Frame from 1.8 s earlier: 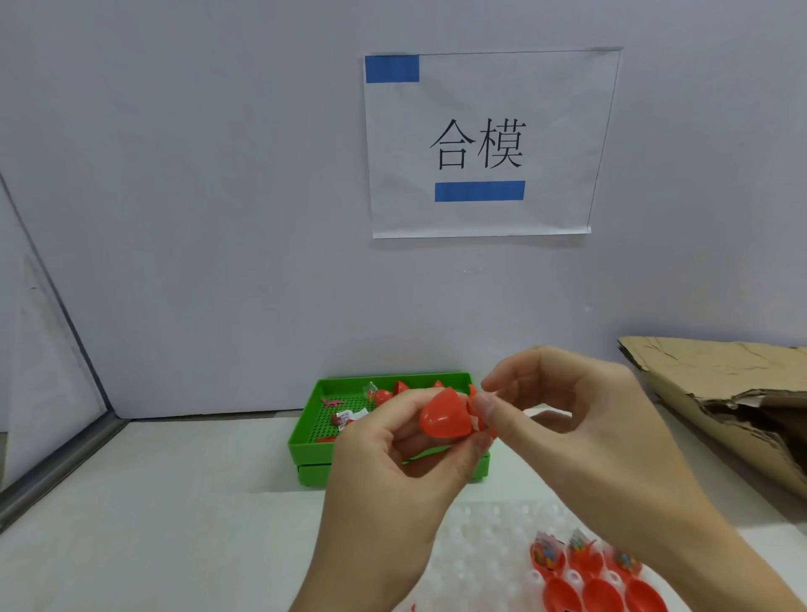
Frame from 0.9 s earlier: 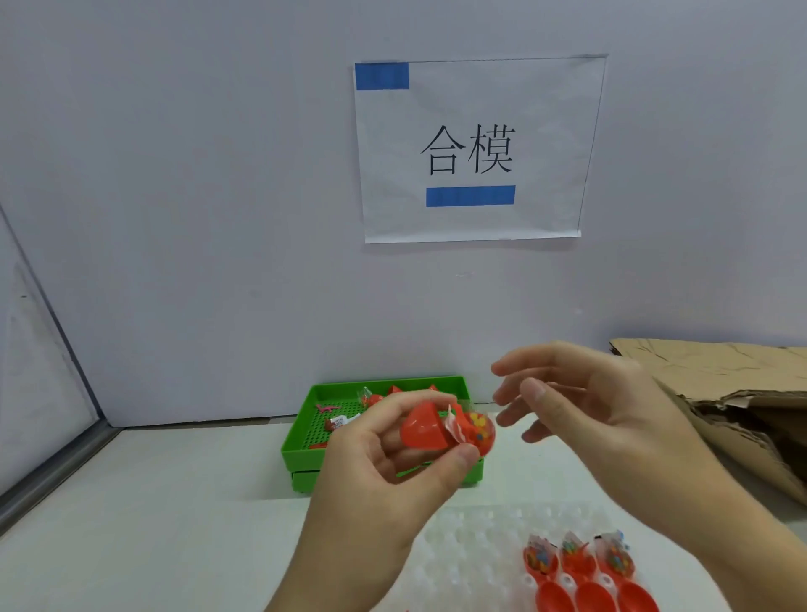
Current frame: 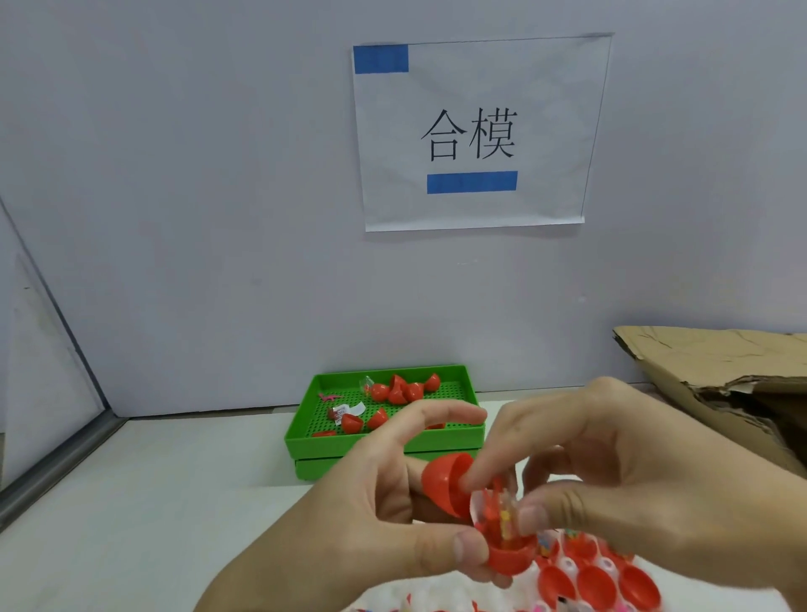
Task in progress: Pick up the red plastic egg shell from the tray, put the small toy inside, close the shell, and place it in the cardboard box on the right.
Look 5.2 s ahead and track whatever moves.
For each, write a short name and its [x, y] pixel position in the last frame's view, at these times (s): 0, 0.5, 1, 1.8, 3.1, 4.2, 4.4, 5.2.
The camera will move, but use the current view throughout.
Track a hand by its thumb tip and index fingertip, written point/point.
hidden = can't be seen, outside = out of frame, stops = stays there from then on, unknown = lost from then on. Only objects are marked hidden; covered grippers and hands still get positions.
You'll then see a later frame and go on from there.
red plastic egg shell with toy: [483, 511] [476, 417] [480, 408] [451, 403] [480, 396] [465, 407] stops
left hand: [485, 535]/[486, 411] [463, 423]/[441, 410] [489, 428]/[494, 402] [449, 420]/[459, 411] [500, 406]/[478, 391] [445, 400]/[464, 412] [449, 401]/[465, 411] [471, 417]/[452, 376]
right hand: [495, 511]/[457, 489] [480, 440]/[474, 421] [495, 414]/[487, 422] [505, 367]/[484, 355] [503, 396]/[474, 371] [482, 408]/[458, 382] stops

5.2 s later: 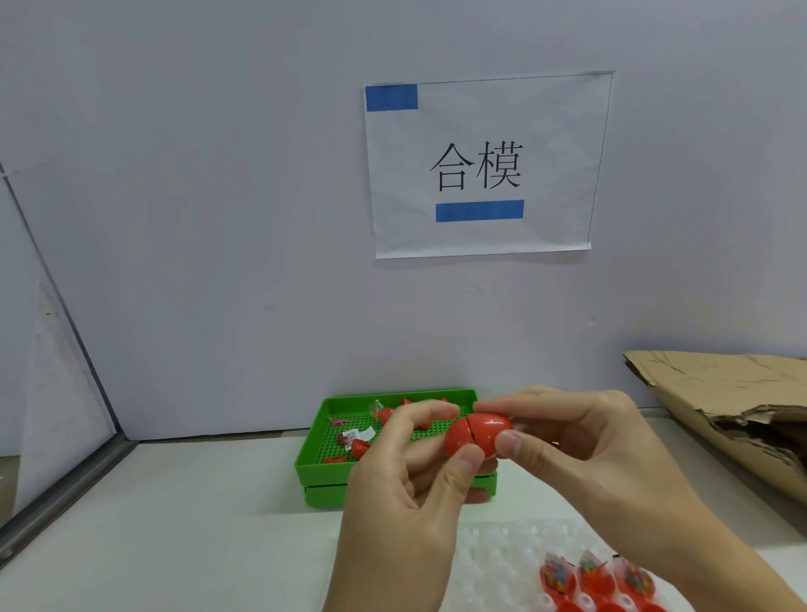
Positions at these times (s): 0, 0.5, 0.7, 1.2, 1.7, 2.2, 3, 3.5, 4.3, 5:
red plastic egg shell with toy: [478, 435] [471, 439] [471, 438] [471, 442] [471, 442] [469, 448] [475, 420] [474, 420] [469, 430] [483, 433]
left hand: [485, 450]/[466, 407] [479, 468]/[475, 419] [476, 473]/[479, 413] [476, 473]/[486, 419] [488, 471]/[478, 405] [456, 465]/[461, 406] [485, 462]/[461, 384] [485, 463]/[459, 390] [501, 471]/[470, 407] [491, 452]/[470, 413]
right hand: [496, 441]/[473, 409] [487, 449]/[465, 414] [489, 451]/[467, 401] [487, 455]/[467, 421] [481, 451]/[457, 415] [469, 452]/[450, 425] [492, 442]/[477, 393] [479, 446]/[474, 395] [483, 462]/[476, 407] [490, 457]/[484, 422]

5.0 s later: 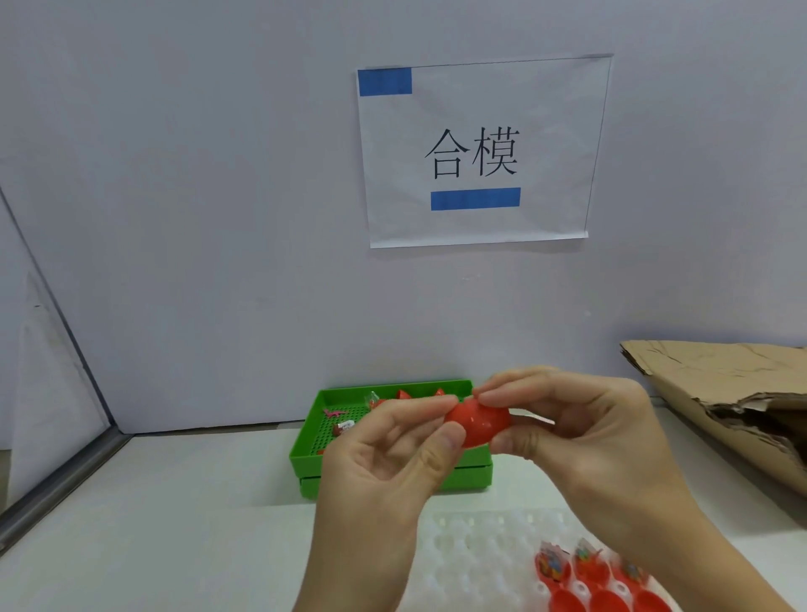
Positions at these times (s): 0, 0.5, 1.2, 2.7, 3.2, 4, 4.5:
red plastic egg shell with toy: [477, 421] [463, 412] [462, 413] [467, 407] [469, 404] [474, 414] [482, 432]
left hand: [485, 441]/[464, 401] [480, 443]/[457, 390] [468, 435]/[451, 374] [470, 419]/[471, 378] [472, 426]/[473, 370] [462, 426]/[481, 381] [449, 421]/[484, 390]
right hand: [484, 446]/[478, 409] [478, 432]/[468, 381] [477, 442]/[465, 388] [475, 433]/[465, 373] [488, 427]/[468, 377] [484, 444]/[471, 396] [488, 436]/[466, 422]

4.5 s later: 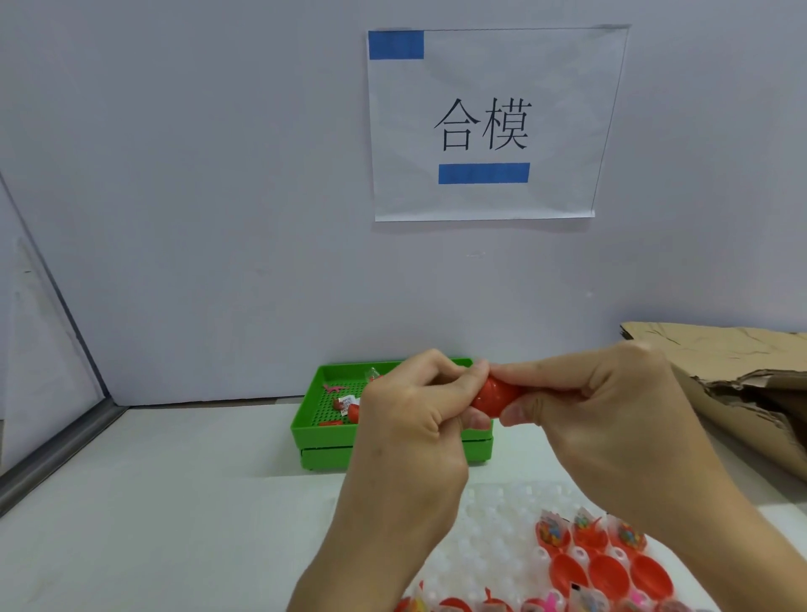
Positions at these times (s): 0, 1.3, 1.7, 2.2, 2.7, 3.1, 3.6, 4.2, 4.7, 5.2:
red plastic egg shell with toy: [496, 395] [483, 396] [481, 401] [471, 371] [482, 375] [472, 383] [478, 376] [476, 402] [486, 380] [487, 377]
left hand: [462, 384]/[498, 354] [522, 415]/[505, 335] [481, 418]/[492, 351] [522, 394]/[491, 324] [521, 413]/[501, 342] [472, 402]/[486, 355] [478, 407]/[469, 337] [457, 415]/[489, 365] [526, 403]/[487, 343] [517, 404]/[490, 347]
right hand: [499, 401]/[482, 382] [464, 433]/[506, 277] [467, 421]/[481, 314] [516, 385]/[494, 311] [498, 345]/[455, 386] [493, 385]/[462, 360] [461, 413]/[466, 341] [480, 378]/[437, 400] [478, 372]/[450, 383] [478, 378]/[449, 378]

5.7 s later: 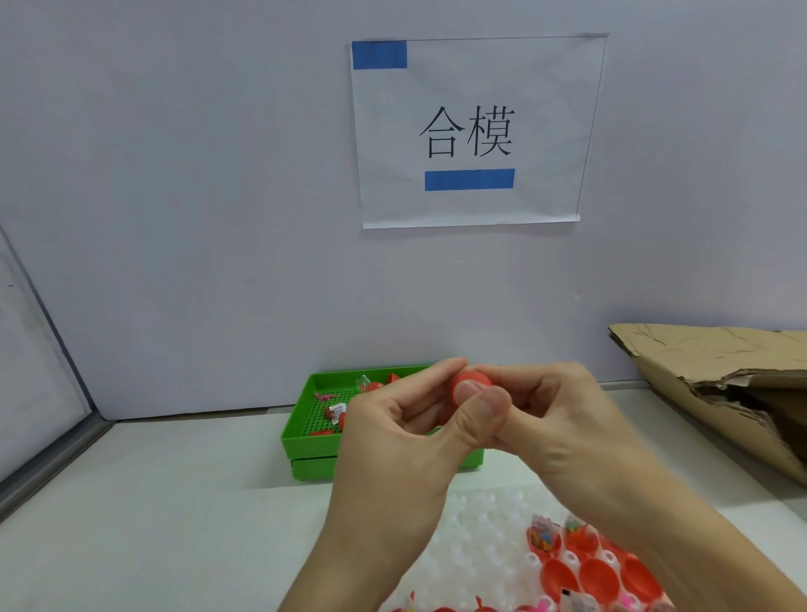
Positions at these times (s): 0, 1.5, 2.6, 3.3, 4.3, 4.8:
red plastic egg shell with toy: [470, 387] [424, 366] [445, 373] [522, 357] [788, 352] hidden
left hand: [535, 407]/[475, 351] [407, 357]/[451, 373] [455, 368]/[453, 362] [454, 384]/[453, 390] [468, 407]/[479, 425] [449, 405]/[466, 419]
right hand: [460, 386]/[430, 386] [513, 336]/[432, 412] [468, 380]/[457, 357] [502, 361]/[498, 355] [565, 364]/[541, 365] [550, 422]/[537, 438]

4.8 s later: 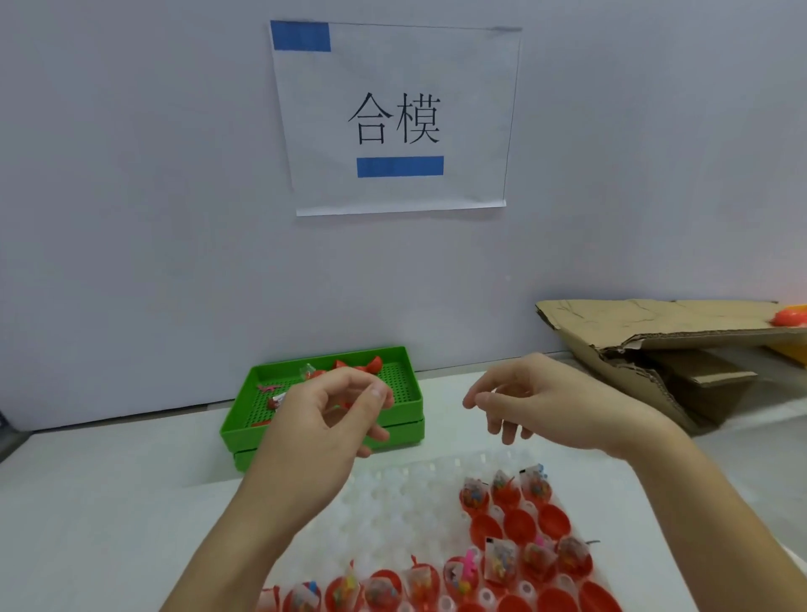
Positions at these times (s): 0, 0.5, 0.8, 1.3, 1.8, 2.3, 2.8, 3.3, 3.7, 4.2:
red plastic egg shell with toy: [480, 514] [480, 514] [477, 514] [477, 515] [476, 510] [434, 481] [420, 444] [423, 432] [431, 435] [430, 429]
left hand: [378, 383]/[395, 395] [403, 404]/[414, 413] [401, 405]/[412, 415] [392, 399]/[406, 406] [397, 403]/[407, 411] [422, 495]/[420, 448] [420, 464]/[414, 430] [436, 451]/[426, 414] [436, 455]/[422, 395] [437, 451]/[425, 405]
right hand: [474, 392]/[463, 408] [478, 503]/[484, 508] [483, 511]/[471, 501] [482, 514]/[469, 509] [473, 501]/[462, 498] [431, 475]/[419, 475] [425, 430]/[398, 428] [408, 421]/[395, 418] [405, 412]/[379, 410] [412, 409]/[395, 417]

